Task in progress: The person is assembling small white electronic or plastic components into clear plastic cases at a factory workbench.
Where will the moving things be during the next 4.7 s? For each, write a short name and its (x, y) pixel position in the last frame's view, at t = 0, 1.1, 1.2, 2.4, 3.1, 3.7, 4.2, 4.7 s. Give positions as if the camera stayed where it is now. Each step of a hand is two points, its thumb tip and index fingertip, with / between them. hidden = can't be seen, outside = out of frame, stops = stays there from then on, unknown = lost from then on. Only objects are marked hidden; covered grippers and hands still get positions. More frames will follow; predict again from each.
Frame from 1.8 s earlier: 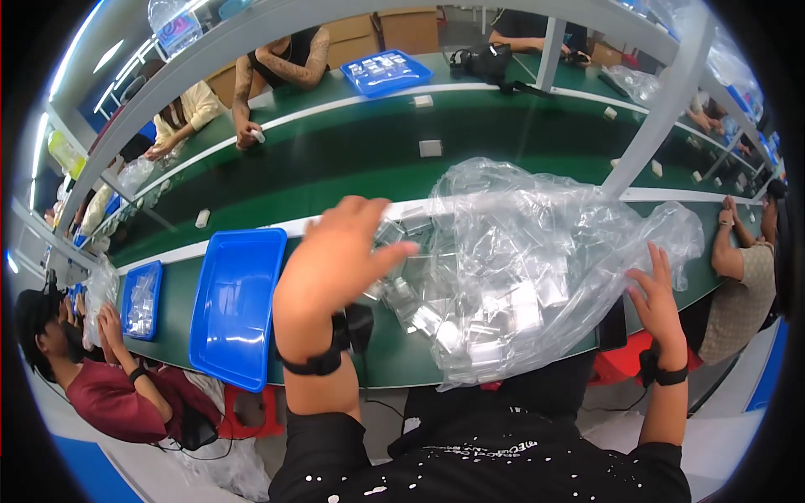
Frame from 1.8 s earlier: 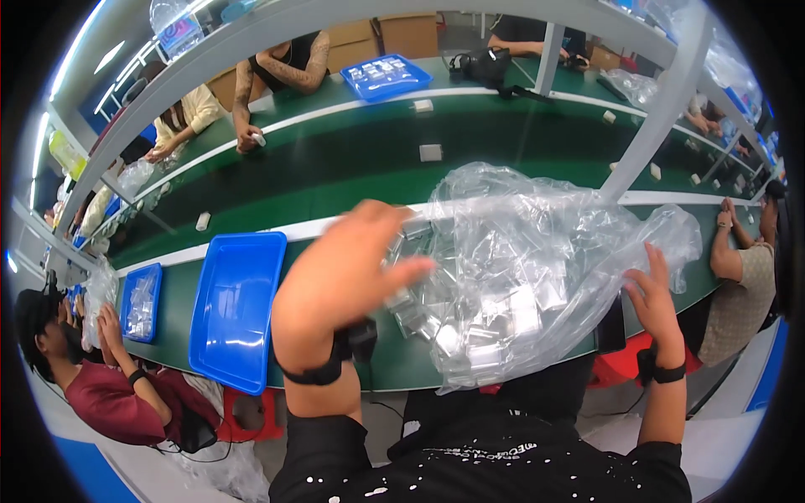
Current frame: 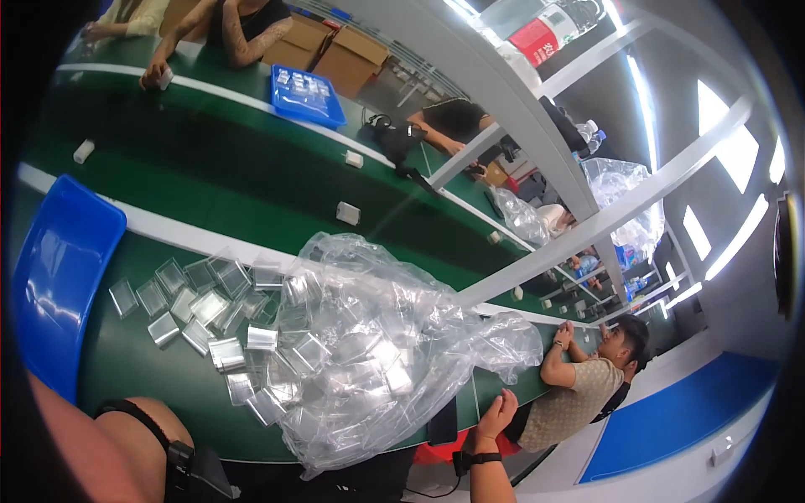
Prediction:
right hand: (498, 399)/(502, 392) (496, 396)/(496, 391) (496, 396)/(497, 390) (488, 395)/(488, 393) outside outside outside (564, 132)/(569, 130)

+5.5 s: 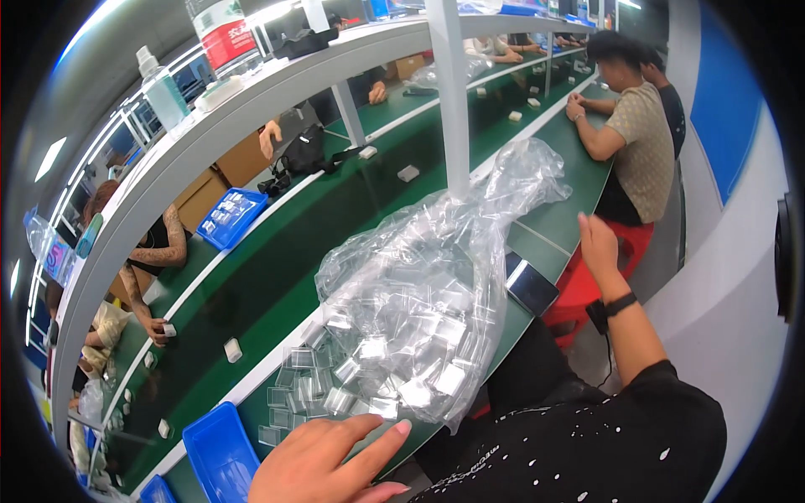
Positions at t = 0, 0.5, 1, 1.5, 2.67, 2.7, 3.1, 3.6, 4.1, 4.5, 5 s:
left hand: (393, 488)/(399, 431) outside/(502, 469) (475, 473)/(475, 456) outside/(482, 492) (475, 464)/(483, 459) (468, 462)/(477, 461) (448, 497)/outside (486, 486)/(500, 485) (313, 412)/(374, 423) (463, 458)/(461, 436) (489, 469)/(488, 455)
right hand: (583, 221)/(587, 232) (563, 196)/(580, 193) (562, 195)/(579, 188) (563, 195)/(579, 188) (565, 198)/(581, 191) (564, 198)/(581, 191) (560, 200)/(577, 195) (567, 198)/(578, 188) (568, 190)/(583, 183) (562, 186)/(576, 182) (562, 190)/(576, 183)

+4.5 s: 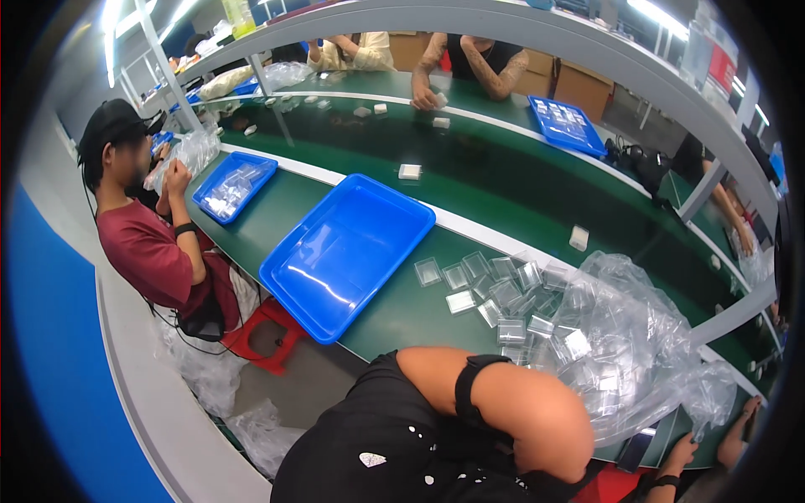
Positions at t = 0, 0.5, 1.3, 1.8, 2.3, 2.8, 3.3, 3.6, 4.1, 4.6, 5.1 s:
left hand: (523, 477)/(542, 465) outside/(533, 495) (586, 443)/(582, 429) (518, 439)/(546, 423) outside/(394, 502) outside/(396, 501) (390, 501)/(392, 491) outside/(384, 498) outside outside (558, 474)/(567, 461)
right hand: (692, 429)/(695, 441) (691, 431)/(695, 442) (690, 432)/(693, 445) (694, 430)/(699, 443) (708, 467)/(703, 457) outside outside (575, 488)/(577, 472) (567, 500)/(569, 485) (658, 464)/(656, 459) (671, 433)/(667, 441)

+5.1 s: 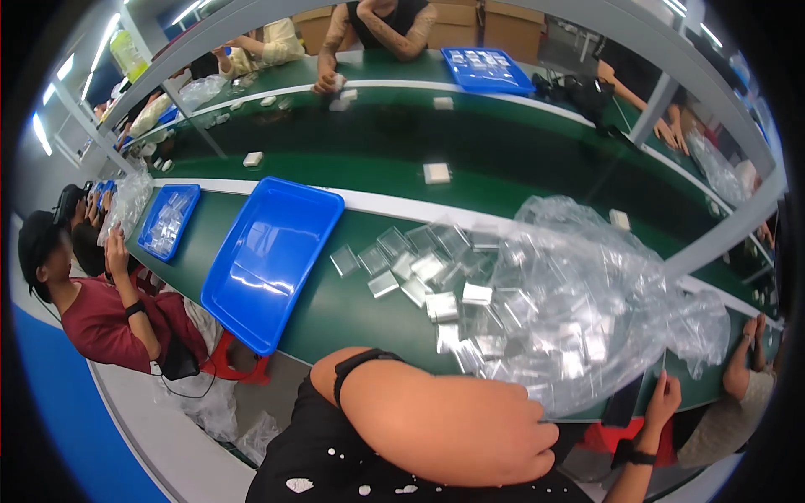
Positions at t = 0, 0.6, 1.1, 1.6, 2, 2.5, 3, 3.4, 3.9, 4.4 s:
left hand: (502, 468)/(512, 453) (491, 427)/(509, 408) (442, 444)/(521, 425) (428, 432)/(514, 416) (429, 428)/(518, 414) (434, 424)/(519, 403) (446, 415)/(521, 385) (449, 420)/(517, 387) stops
right hand: (664, 373)/(662, 382) (670, 376)/(669, 378) (659, 394)/(675, 400) (645, 403)/(633, 403) stops

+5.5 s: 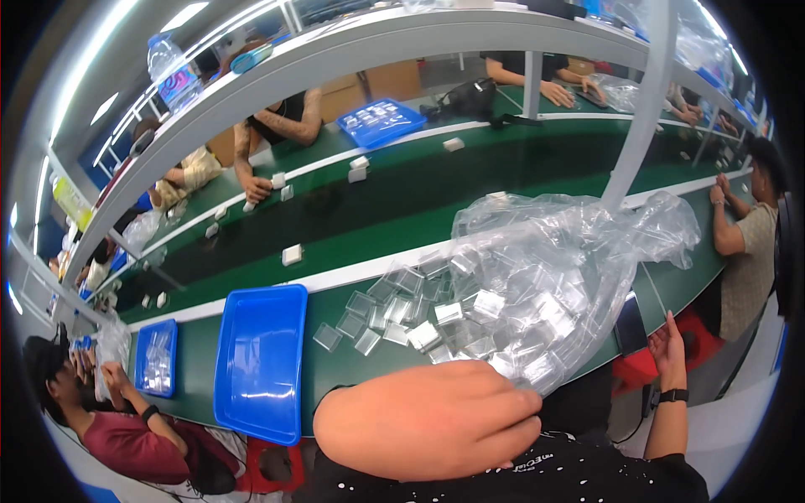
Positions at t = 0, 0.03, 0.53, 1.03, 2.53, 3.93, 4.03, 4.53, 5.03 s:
left hand: (500, 457)/(531, 419) (500, 464)/(528, 429) (502, 439)/(520, 419) (492, 447)/(520, 425) (489, 481)/(529, 464) (484, 472)/(548, 429) (534, 457)/(593, 390) (593, 413)/(610, 354) (581, 394)/(609, 345)
right hand: (671, 312)/(659, 318) (671, 312)/(659, 318) (672, 308)/(663, 318) (673, 308)/(663, 317) (690, 274)/(691, 295) (769, 222)/(776, 210) unknown

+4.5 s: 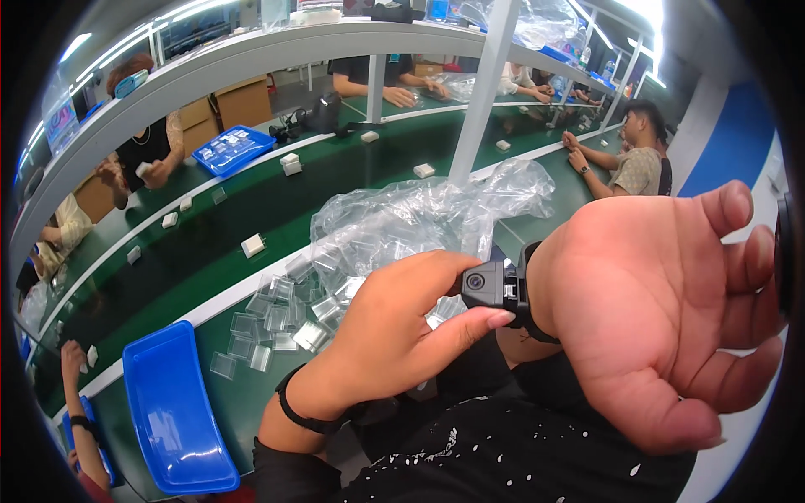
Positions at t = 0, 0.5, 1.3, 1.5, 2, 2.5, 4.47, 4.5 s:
left hand: (490, 323)/(481, 269) (466, 301)/(476, 261) (401, 283)/(398, 186) (417, 287)/(442, 219) (381, 302)/(338, 343) (443, 399)/(465, 330) (569, 380)/(562, 362) (571, 379)/(561, 364)
right hand: (705, 395)/(774, 285) (565, 371)/(555, 129) (423, 267)/(393, 223) (408, 303)/(395, 270) (477, 296)/(490, 300) (540, 341)/(540, 319) (591, 381)/(515, 360) (599, 380)/(518, 362)

